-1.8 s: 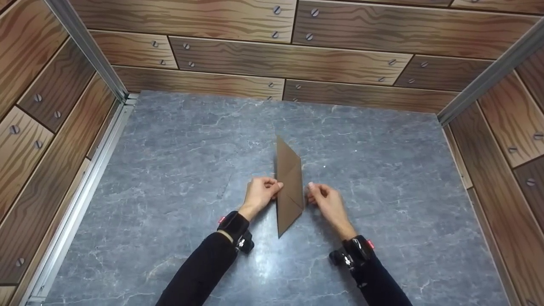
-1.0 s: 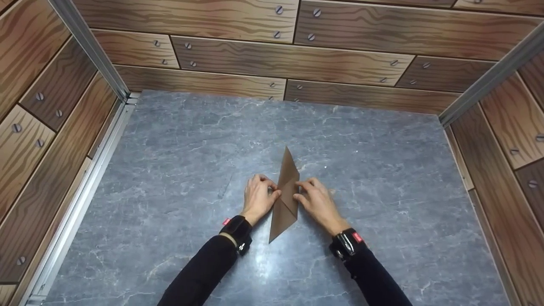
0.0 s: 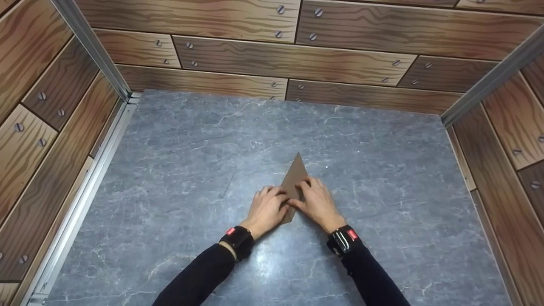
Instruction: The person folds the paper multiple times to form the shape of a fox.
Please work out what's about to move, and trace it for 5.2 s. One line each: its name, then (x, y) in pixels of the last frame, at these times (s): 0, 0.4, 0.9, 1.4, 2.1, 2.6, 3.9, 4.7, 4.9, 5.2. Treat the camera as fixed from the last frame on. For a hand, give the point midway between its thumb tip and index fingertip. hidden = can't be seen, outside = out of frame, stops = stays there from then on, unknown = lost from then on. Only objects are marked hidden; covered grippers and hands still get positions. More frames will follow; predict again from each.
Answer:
right hand: (301, 196) (304, 199) (306, 204) (313, 188) (322, 188) (323, 193) (302, 214) (301, 222) stops

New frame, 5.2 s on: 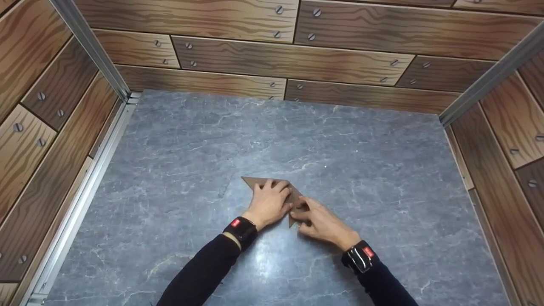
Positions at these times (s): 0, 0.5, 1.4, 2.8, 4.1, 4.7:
right hand: (303, 222) (307, 208) (307, 192) (319, 203) (311, 201) (306, 190)

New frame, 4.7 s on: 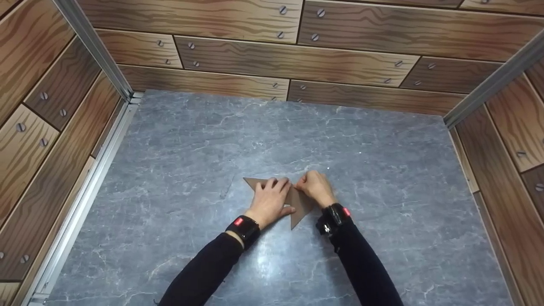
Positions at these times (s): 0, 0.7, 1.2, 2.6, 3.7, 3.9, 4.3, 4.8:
left hand: (300, 198) (300, 199) (301, 199) (279, 189) (270, 184) (271, 184) (280, 186) (288, 194)
right hand: (308, 192) (321, 207) (318, 205) (302, 195) stops

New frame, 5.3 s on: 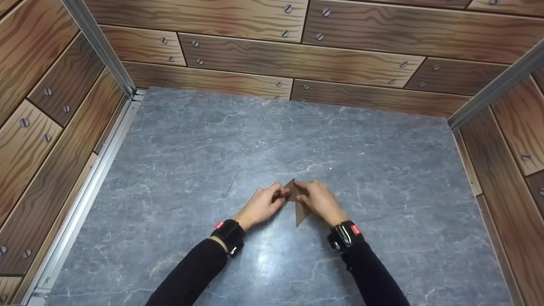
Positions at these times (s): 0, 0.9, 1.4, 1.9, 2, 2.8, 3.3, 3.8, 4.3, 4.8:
left hand: (293, 202) (297, 212) (292, 217) (293, 218) (293, 219) (290, 211) (278, 202) (280, 201) (282, 198) (288, 192)

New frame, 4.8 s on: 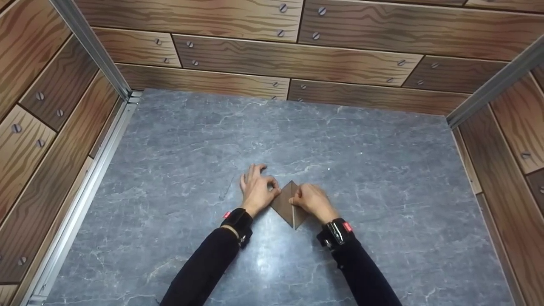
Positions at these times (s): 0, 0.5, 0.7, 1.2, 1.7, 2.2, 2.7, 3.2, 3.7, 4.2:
left hand: (287, 193) (294, 186) (294, 184) (293, 187) (278, 198) (280, 196) (290, 186) (287, 189) (276, 201) (275, 201)

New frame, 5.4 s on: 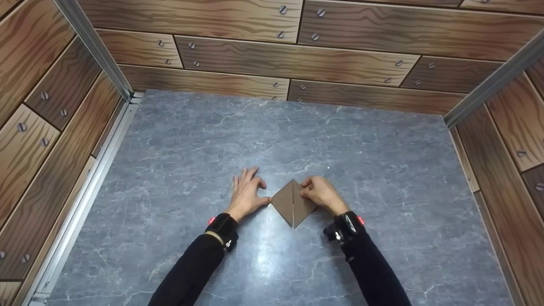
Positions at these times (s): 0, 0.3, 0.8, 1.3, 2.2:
brown origami paper: (293, 202) (295, 197) (293, 179) (290, 166) (290, 189)
left hand: (275, 198) (281, 192) (275, 181) (269, 178) (280, 204)
right hand: (309, 194) (310, 190) (314, 176) (315, 169) (305, 202)

